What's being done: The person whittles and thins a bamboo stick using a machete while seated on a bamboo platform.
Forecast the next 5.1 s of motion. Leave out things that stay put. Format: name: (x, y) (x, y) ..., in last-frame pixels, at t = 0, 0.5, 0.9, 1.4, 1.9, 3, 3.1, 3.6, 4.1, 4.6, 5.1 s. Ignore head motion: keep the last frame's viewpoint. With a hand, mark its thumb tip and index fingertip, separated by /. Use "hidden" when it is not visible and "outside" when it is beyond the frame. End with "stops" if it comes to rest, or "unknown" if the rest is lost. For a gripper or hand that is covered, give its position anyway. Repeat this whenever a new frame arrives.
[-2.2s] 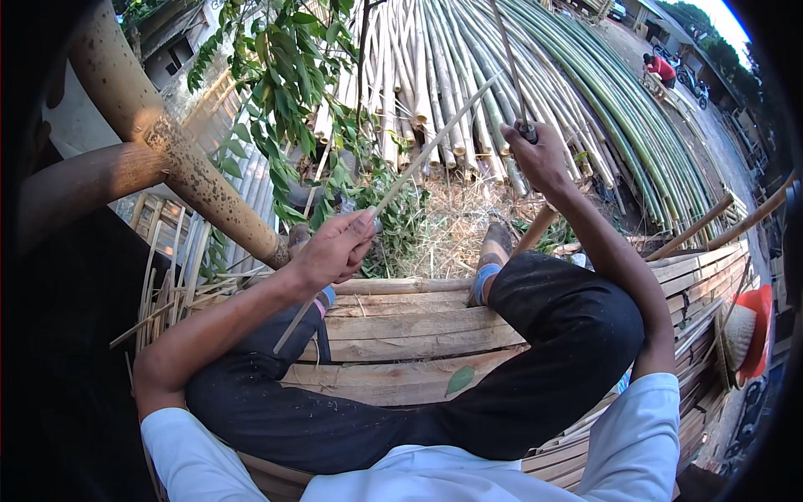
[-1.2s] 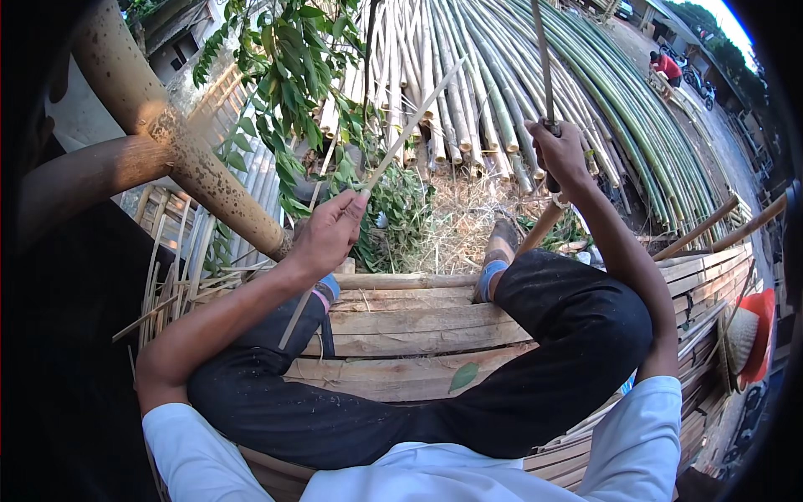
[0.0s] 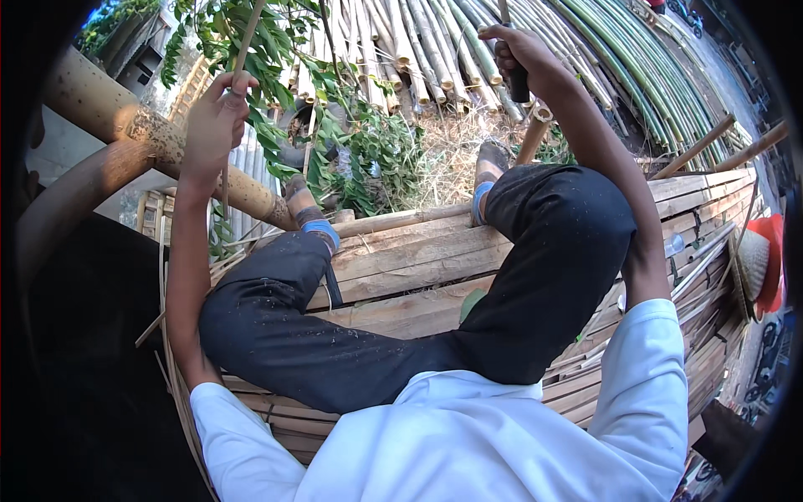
thin bamboo stick: (235, 83) (192, 120) (223, 128) (321, 116) (374, 193) (418, 202) (421, 199) (376, 177) (389, 175) (367, 172) (377, 167)
machete with black handle: (506, 15) (612, 110) (652, 154) (567, 166) (506, 178) (458, 140) (467, 140) (359, 230) (358, 248) (380, 208) (368, 223)
left hand: (240, 82)/(252, 79) (179, 138)/(183, 128) (208, 150)/(210, 140) (292, 128)/(288, 126) (366, 211)/(376, 218) (370, 283)/(375, 298) (365, 285)/(370, 301) (356, 249)/(366, 266) (363, 243)/(376, 251) (345, 247)/(354, 264) (360, 240)/(364, 248)
right hand: (481, 28)/(478, 33) (581, 3)/outside (626, 168)/(620, 145) unknown

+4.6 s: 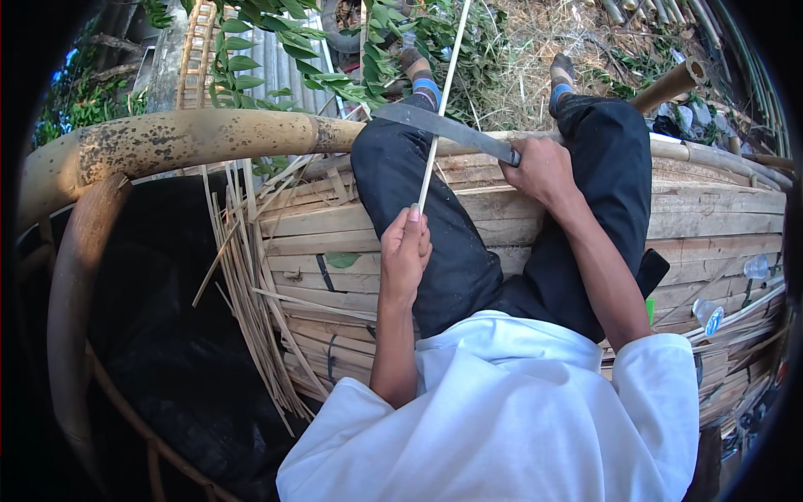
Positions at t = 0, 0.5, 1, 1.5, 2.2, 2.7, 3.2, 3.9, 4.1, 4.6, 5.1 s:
thin bamboo stick: (445, 95) (460, 86) (472, 90) (473, 91) (446, 103) (460, 116) (490, 139) (449, 173) (371, 100) (324, 5) (332, 40)
machete with black handle: (462, 133) (446, 156) (430, 176) (439, 178) (432, 164) (461, 126) (527, 66) (519, 94) (516, 84) (541, 76) (516, 81)
left hand: (416, 204)/(428, 224) (437, 189)/(440, 195) (431, 193)/(430, 193) (429, 195)/(428, 195) (413, 204)/(412, 207) (423, 211)/(421, 210) (438, 209)/(434, 206) (478, 156)/(473, 127) (387, 99)/(416, 95) outside outside
right hand: (505, 160)/(512, 160) (487, 181)/(493, 179) (486, 192)/(494, 188) (494, 187)/(504, 181) (483, 182)/(487, 178) (506, 155)/(514, 153) (498, 107)/(490, 116) (498, 111)/(487, 128) (497, 115)/(486, 137) (508, 114)/(508, 131) (493, 134)/(507, 152)

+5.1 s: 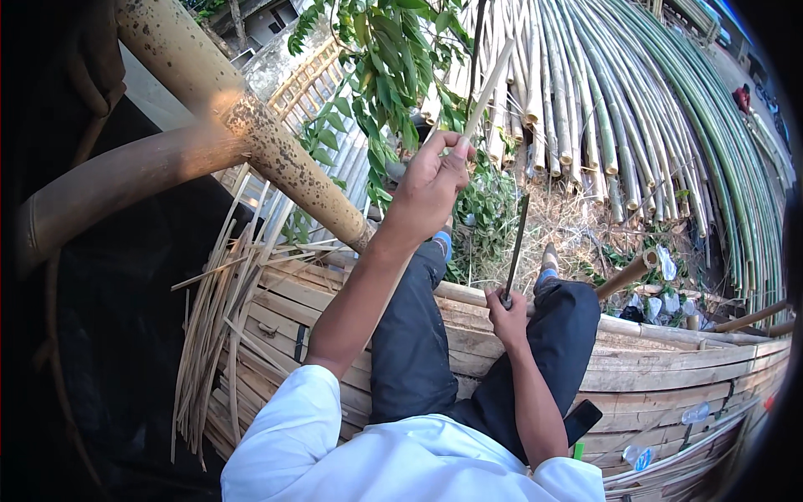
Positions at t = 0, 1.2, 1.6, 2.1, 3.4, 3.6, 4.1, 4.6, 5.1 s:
thin bamboo stick: (442, 186) (429, 319) (419, 318) (435, 320) (412, 323) (412, 323) (404, 324) (406, 317) (415, 318)
machete with black handle: (516, 254) (455, 293) (467, 267) (440, 301) (458, 274) (457, 274) (489, 243) (440, 281) (420, 301)
left hand: (463, 141)/(471, 155) (437, 312)/(437, 330) (427, 303)/(428, 319) (442, 310)/(442, 327) (424, 308)/(416, 327) (422, 309)/(417, 327) (410, 312)/(406, 329) (413, 306)/(418, 319) (429, 312)/(431, 307)
right hand: (486, 287)/(491, 303) (487, 307)/(491, 298) (499, 289)/(505, 286) (480, 306)/(483, 300) (488, 293)/(490, 290) (490, 293)/(491, 286) (501, 282)/(505, 284) (467, 305)/(471, 304) (460, 319)/(464, 312)

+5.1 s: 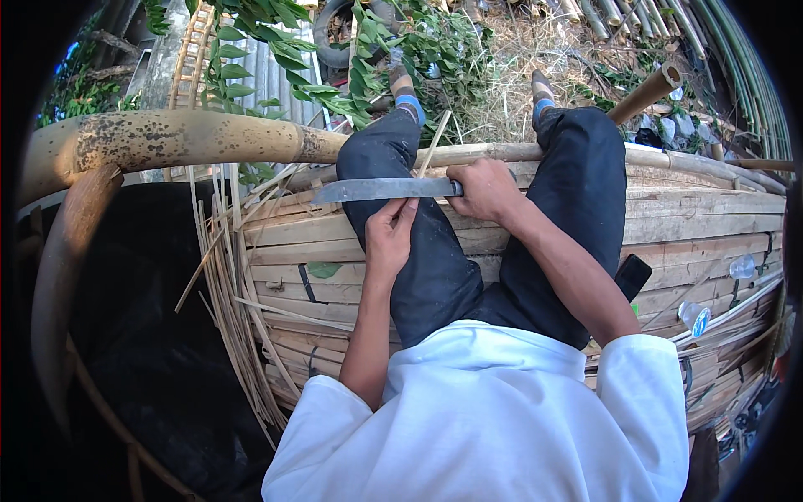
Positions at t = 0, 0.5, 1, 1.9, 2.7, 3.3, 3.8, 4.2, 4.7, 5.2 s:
thin bamboo stick: (403, 211) (402, 210) (386, 216) (399, 216) (396, 219) (402, 218) (398, 213) (400, 208) (410, 209) (398, 214)
machete with black handle: (401, 188) (411, 184) (460, 90) (399, 196) (465, 119) (401, 201) (465, 94) (423, 142) (396, 212) (498, 89)
left hand: (415, 198)/(417, 189) (412, 195)/(414, 188) (388, 208)/(398, 203) (406, 205)/(416, 205) (398, 206)/(413, 210) (407, 205)/(415, 219) (398, 200)/(406, 220) (402, 198)/(413, 213) (405, 199)/(415, 211) (392, 200)/(403, 223)
right hand: (457, 192)/(459, 180) (463, 186)/(467, 172) (497, 138)/(504, 134) (452, 200)/(455, 189) (470, 147)/(479, 154) (452, 202)/(453, 189) (489, 134)/(497, 137) (454, 171)/(462, 171) (446, 206)/(448, 194) (492, 125)/(498, 132)

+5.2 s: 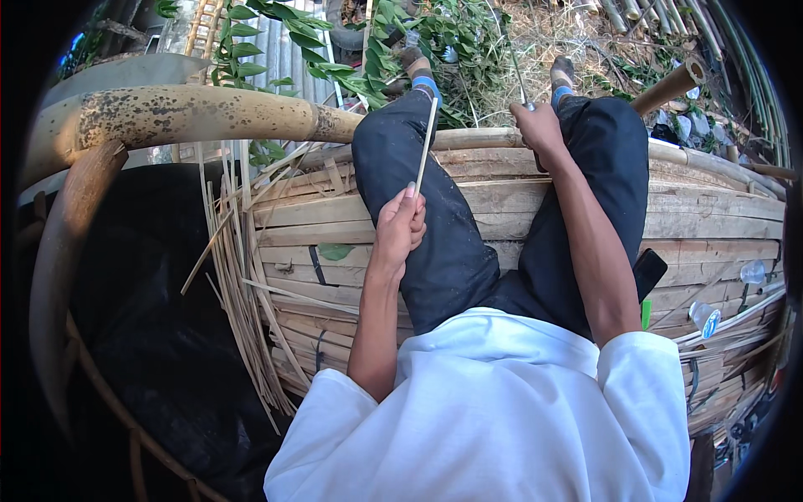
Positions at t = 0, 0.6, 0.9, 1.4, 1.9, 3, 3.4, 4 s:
thin bamboo stick: (414, 196) (436, 192) (445, 188) (433, 183) (422, 187) (428, 194) (431, 194) (423, 186)
machete with black handle: (518, 73) (494, 75) (535, 60) (417, 170) (527, 58) (446, 138) (476, 86) (520, 65)
left hand: (408, 181)/(419, 205) (435, 181)/(443, 198) (442, 189)/(447, 201) (429, 183)/(437, 196) (418, 192)/(427, 206) (431, 189)/(430, 190) (434, 187)/(431, 187) (423, 187)/(425, 190)
right hand: (511, 110)/(517, 117) (466, 123)/(462, 127) (491, 98)/(496, 112) (468, 174)/(469, 163) (518, 105)/(522, 117) (502, 146)/(507, 139) (518, 119)/(528, 120) (498, 106)/(508, 119)

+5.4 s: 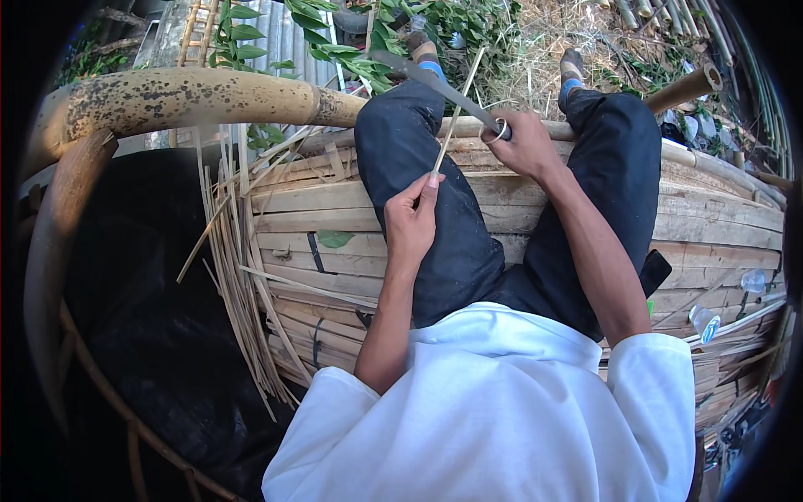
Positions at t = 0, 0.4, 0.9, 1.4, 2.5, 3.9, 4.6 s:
machete with black handle: (449, 93) (426, 155) (471, 87) (469, 64) (467, 64) (471, 86) (482, 74)
left hand: (434, 175)/(436, 174) (435, 175)/(437, 177) (428, 177)/(434, 179) (430, 174)/(434, 176) (430, 175)/(435, 178) (434, 187)/(434, 186) (430, 189)/(430, 191)
right hand: (488, 128)/(493, 126) (488, 160)/(484, 144) (517, 116)/(524, 111) (501, 113)/(507, 114) (508, 108)/(514, 113) (517, 109)/(520, 99) (529, 91)/(541, 87)

